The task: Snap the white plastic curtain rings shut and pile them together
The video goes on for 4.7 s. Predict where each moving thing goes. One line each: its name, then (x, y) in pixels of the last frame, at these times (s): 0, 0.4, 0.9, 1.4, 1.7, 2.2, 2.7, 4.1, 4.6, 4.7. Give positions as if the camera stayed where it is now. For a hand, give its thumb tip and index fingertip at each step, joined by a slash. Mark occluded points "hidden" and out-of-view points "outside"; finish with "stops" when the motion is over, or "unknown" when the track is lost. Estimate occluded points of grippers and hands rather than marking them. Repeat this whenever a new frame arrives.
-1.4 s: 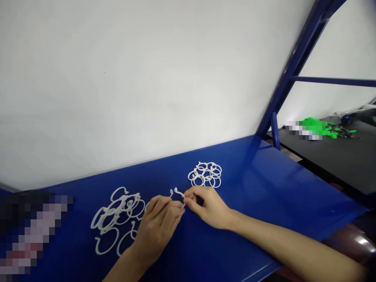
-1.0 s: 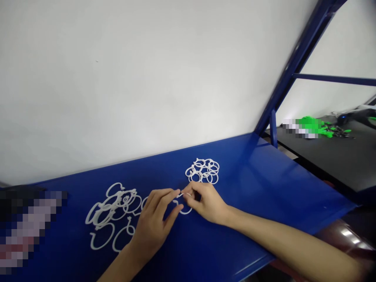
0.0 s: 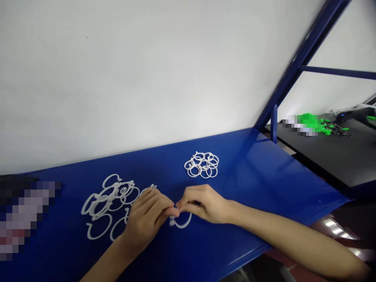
white plastic curtain ring: (182, 218) (183, 202) (183, 214) (192, 181) (210, 156) hidden hidden hidden hidden hidden
white plastic curtain ring: hidden hidden hidden hidden (150, 194) (154, 194) (161, 185) (182, 208) (208, 153) (207, 155)
left hand: (178, 209)/(173, 209) (174, 207)/(176, 193) (171, 202)/(175, 209) (172, 195)/(171, 188) (149, 191)/(156, 182) (155, 187)/(156, 184) (158, 186)/(153, 185) (174, 201)/(171, 214) (135, 188)/(138, 185) (141, 187)/(142, 181)
right hand: (179, 215)/(178, 217) (181, 194)/(186, 195) (182, 207)/(184, 210) (193, 174)/(189, 176) (211, 151)/(208, 149) (207, 156)/(205, 157) (206, 160)/(203, 157) (183, 205)/(180, 206) (210, 150)/(209, 149) (209, 151)/(208, 152)

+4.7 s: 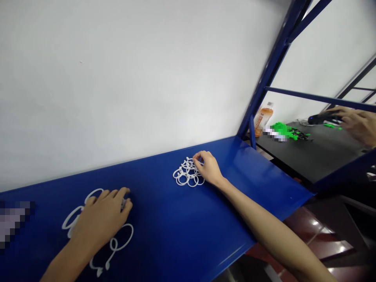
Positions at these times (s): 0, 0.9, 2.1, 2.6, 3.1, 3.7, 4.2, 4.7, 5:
white plastic curtain ring: hidden (134, 190) (169, 204) (170, 214) (184, 177) hidden hidden hidden hidden
white plastic curtain ring: hidden hidden (131, 197) (131, 197) (135, 200) (139, 204) (148, 204) (163, 211) (165, 215)
left hand: (127, 200)/(128, 194) (135, 185)/(139, 183) (163, 205)/(158, 205) (157, 206)/(160, 216) (145, 197)/(148, 187) (139, 197)/(141, 191) (148, 198)/(146, 191) (163, 209)/(161, 214) (162, 207)/(161, 209)
right hand: (195, 159)/(194, 160) (190, 163)/(189, 162) (170, 204)/(165, 199) (168, 211)/(168, 213) (185, 170)/(182, 172) (200, 158)/(198, 158) (186, 170)/(184, 166) (167, 209)/(166, 198) (167, 213)/(162, 200)

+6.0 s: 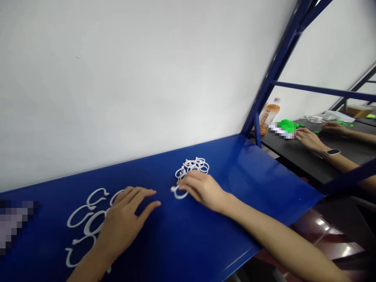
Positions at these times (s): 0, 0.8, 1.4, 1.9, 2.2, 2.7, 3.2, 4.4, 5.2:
white plastic curtain ring: hidden (136, 193) (164, 205) (164, 196) (166, 197) (174, 206) (173, 204) (169, 224) (197, 166)
left hand: (156, 201)/(154, 195) (137, 198)/(140, 188) (163, 208)/(163, 204) (156, 199)/(155, 195) (158, 200)/(159, 196) (160, 209)/(166, 193) (163, 208)/(166, 205) (159, 210)/(163, 222) (159, 209)/(159, 194)
right hand: (181, 188)/(178, 187) (199, 162)/(198, 163) (170, 212)/(166, 197) (176, 196)/(177, 195) (174, 197)/(175, 194) (175, 199)/(174, 197) (174, 202)/(172, 195) (173, 218)/(170, 223) (194, 169)/(194, 168)

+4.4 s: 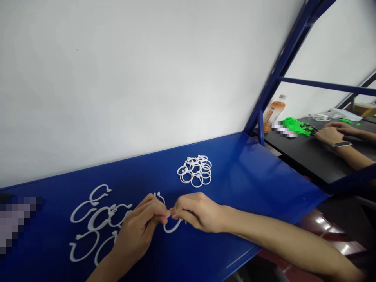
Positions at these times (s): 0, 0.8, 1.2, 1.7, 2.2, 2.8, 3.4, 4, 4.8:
white plastic curtain ring: (172, 222) (199, 163) hidden hidden hidden hidden hidden hidden hidden
white plastic curtain ring: (156, 201) (156, 203) (160, 202) (173, 208) (172, 208) (174, 221) (205, 161) hidden hidden
left hand: (162, 207)/(166, 219) (162, 205)/(161, 191) (166, 206)/(161, 187) (164, 202)/(170, 193) (166, 198)/(162, 202) (167, 208)/(167, 217) (134, 206)/(140, 196) (128, 209)/(139, 195) (167, 206)/(165, 202)
right hand: (175, 216)/(173, 220) (197, 166)/(196, 165) (187, 176)/(186, 176) (175, 200)/(173, 200) (173, 209)/(171, 204) (175, 214)/(174, 219) (207, 158)/(203, 160) (205, 157)/(204, 159) (169, 229)/(171, 209)

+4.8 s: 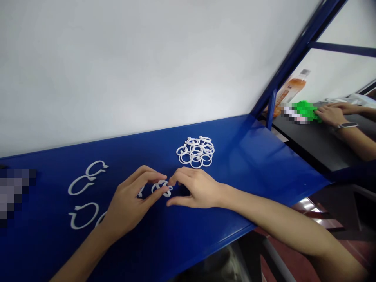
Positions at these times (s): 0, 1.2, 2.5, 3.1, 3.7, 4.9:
white plastic curtain ring: (163, 188) (175, 184) (201, 143) hidden hidden hidden
white plastic curtain ring: (154, 189) (151, 185) (151, 185) (154, 182) (171, 188) (184, 166)
left hand: (165, 185)/(164, 181) (163, 184)/(168, 175) (161, 187)/(157, 168) (164, 184)/(160, 169) (166, 187)/(167, 182) (157, 181)/(160, 175)
right hand: (167, 206)/(169, 187) (176, 177)/(175, 178) (198, 147)/(196, 145) (188, 155)/(186, 153) (173, 182)/(172, 182) (186, 161)/(179, 158)

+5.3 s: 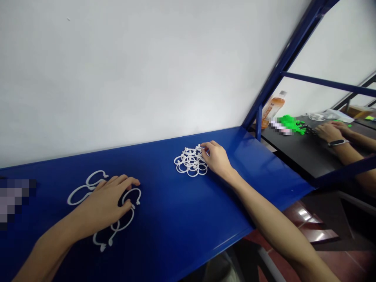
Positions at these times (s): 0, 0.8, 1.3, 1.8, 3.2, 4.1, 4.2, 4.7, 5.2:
white plastic curtain ring: (132, 198) (146, 193) (150, 192) (161, 194) (170, 195) (173, 209) (173, 209) (167, 197) (160, 189)
left hand: (128, 198)/(139, 185) (144, 185)/(141, 189) (146, 185)/(144, 189) (155, 188)/(161, 184) (164, 190)/(163, 188) (165, 196)/(162, 208) (164, 195)/(162, 209) (153, 188)/(157, 195) (150, 180)/(152, 182)
right hand: (204, 149)/(200, 147) (197, 154)/(197, 154) (197, 155)/(197, 156) (169, 199)/(164, 188) (169, 189)/(168, 189) (171, 199)/(173, 201) (170, 199)/(174, 201) (165, 204)/(164, 188) (168, 195)/(166, 191)

